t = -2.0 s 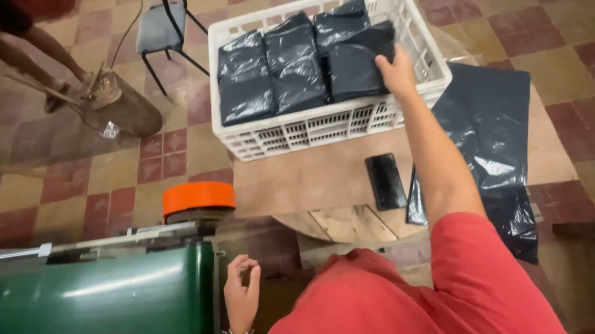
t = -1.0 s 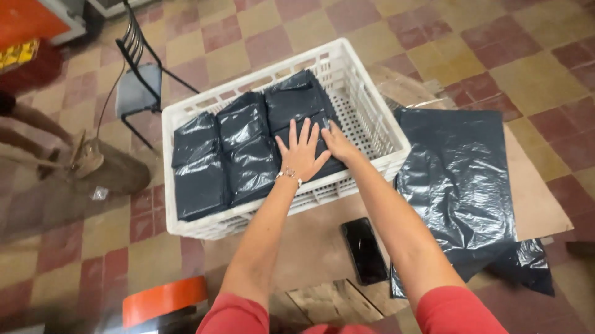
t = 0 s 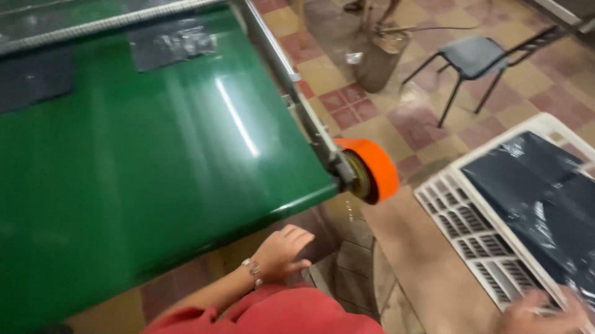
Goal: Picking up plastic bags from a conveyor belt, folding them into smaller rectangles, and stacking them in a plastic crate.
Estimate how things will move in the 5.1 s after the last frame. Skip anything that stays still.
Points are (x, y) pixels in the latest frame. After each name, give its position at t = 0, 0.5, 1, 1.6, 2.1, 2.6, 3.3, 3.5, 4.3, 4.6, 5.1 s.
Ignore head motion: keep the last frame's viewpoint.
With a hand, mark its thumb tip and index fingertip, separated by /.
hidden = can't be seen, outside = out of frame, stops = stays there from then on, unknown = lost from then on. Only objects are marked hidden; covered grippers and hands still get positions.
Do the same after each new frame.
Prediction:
black plastic bag: (171, 44) (171, 44) (171, 44) (171, 133) (163, 118) (179, 129) (195, 132) (190, 128) (180, 137) (182, 137) (186, 141)
left hand: (313, 265)/(312, 238) (206, 269)/(195, 241) (190, 261)/(181, 223) (192, 223)/(188, 221) (175, 219)/(178, 219) (134, 141)/(129, 146) (154, 125)/(133, 114) (169, 118)/(174, 124) (151, 156)/(137, 150) (204, 153)/(196, 136) (172, 178)/(169, 170)
right hand: (548, 294)/(567, 287) (208, 265)/(213, 235) (222, 244)/(227, 205) (247, 217)/(249, 189) (258, 191)/(253, 193) (216, 113)/(220, 108) (215, 107)/(221, 90) (215, 101)/(220, 100) (228, 146)/(226, 142) (168, 145)/(168, 125) (210, 146)/(208, 123)

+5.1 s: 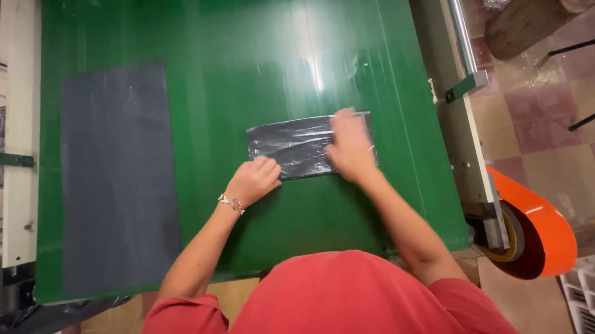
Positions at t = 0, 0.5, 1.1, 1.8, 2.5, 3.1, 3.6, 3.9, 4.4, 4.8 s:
black plastic bag: (310, 146) (322, 170) (333, 161) stops
black plastic bag: (120, 181) (120, 181) (120, 181) (120, 181) (112, 176) (103, 185) (106, 199) (143, 163) (157, 158) (148, 161)
left hand: (281, 180)/(277, 168) (299, 145)/(307, 176) (310, 151)/(300, 152) (169, 285)/(140, 258) (132, 260)/(125, 255) (54, 278)/(64, 269) (31, 290)/(29, 282) (35, 146)/(33, 141) (66, 131)/(40, 123) (43, 149)/(96, 150)
right hand: (330, 147)/(335, 118) (328, 209)/(322, 212) (351, 177)/(347, 171) (185, 285)/(153, 259) (145, 268)/(121, 238) (95, 267)/(96, 267) (147, 264)/(143, 255) (146, 134)/(149, 133) (157, 112)/(162, 90) (140, 122)/(129, 113)

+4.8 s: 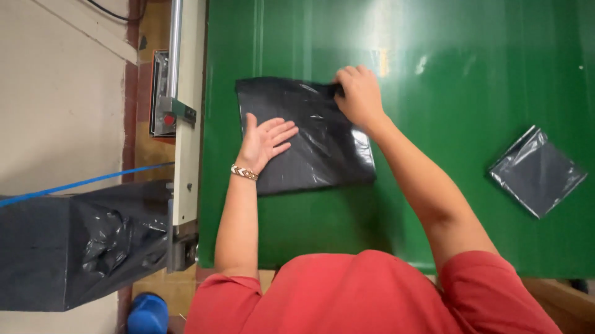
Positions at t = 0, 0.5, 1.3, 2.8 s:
black plastic bag: (307, 137) (304, 158) (307, 157) (464, 173)
left hand: (247, 112)/(285, 121) (242, 148)/(241, 142) (270, 198)/(264, 198) (493, 176)/(476, 168)
right hand: (341, 97)/(339, 85) (361, 180)/(354, 180) (313, 184)/(314, 152) (501, 208)/(538, 188)

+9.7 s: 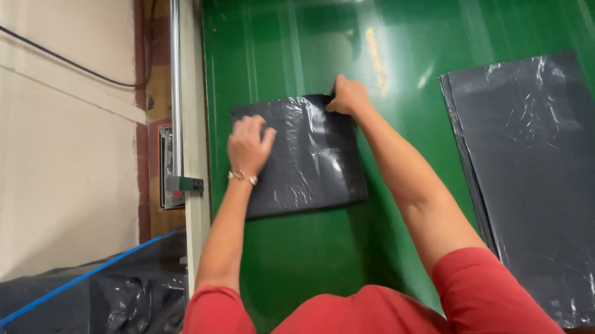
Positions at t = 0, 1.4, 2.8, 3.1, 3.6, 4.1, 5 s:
black plastic bag: (299, 156) (299, 182) (297, 237) (304, 248) stops
black plastic bag: (528, 186) (528, 186) (528, 186) (503, 183) (516, 184) (536, 219) (466, 180)
left hand: (272, 131)/(264, 124) (266, 221)/(254, 197) (275, 243)/(262, 241) (469, 324)/(483, 292) (514, 333)/(540, 301) outside (475, 150)/(463, 140)
right hand: (327, 108)/(339, 89) (329, 186)/(345, 149) (573, 283)/(588, 276) outside outside outside (529, 135)/(547, 108)

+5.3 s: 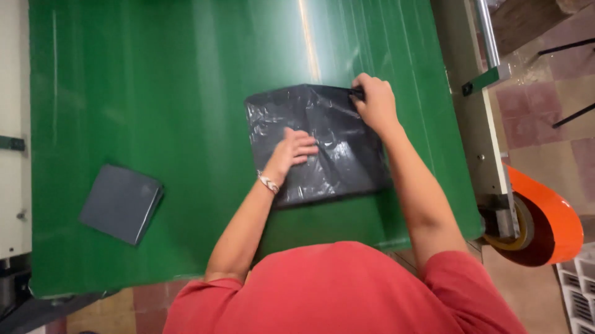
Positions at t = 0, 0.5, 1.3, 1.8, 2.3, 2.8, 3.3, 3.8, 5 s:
black plastic bag: (122, 204) (122, 204) (122, 204) (122, 204) (122, 204) (122, 204) (125, 198) (140, 200) outside
black plastic bag: (318, 146) (319, 170) (318, 167) (336, 189) (354, 171) (298, 195) (161, 169) (173, 180) (512, 326)
left hand: (287, 128)/(308, 134) (240, 159)/(257, 153) (293, 217)/(284, 184) (321, 172)/(323, 197) (330, 164)/(319, 156) (224, 229)/(222, 226) (93, 183)/(81, 185) (130, 183)/(117, 172) (435, 331)/(438, 319)
right hand: (353, 98)/(355, 87) (374, 190)/(371, 189) (347, 178)/(362, 148) (326, 238)/(317, 220) (371, 203)/(363, 196) (300, 210)/(306, 195) (135, 200)/(142, 186) (142, 205)/(150, 178) outside

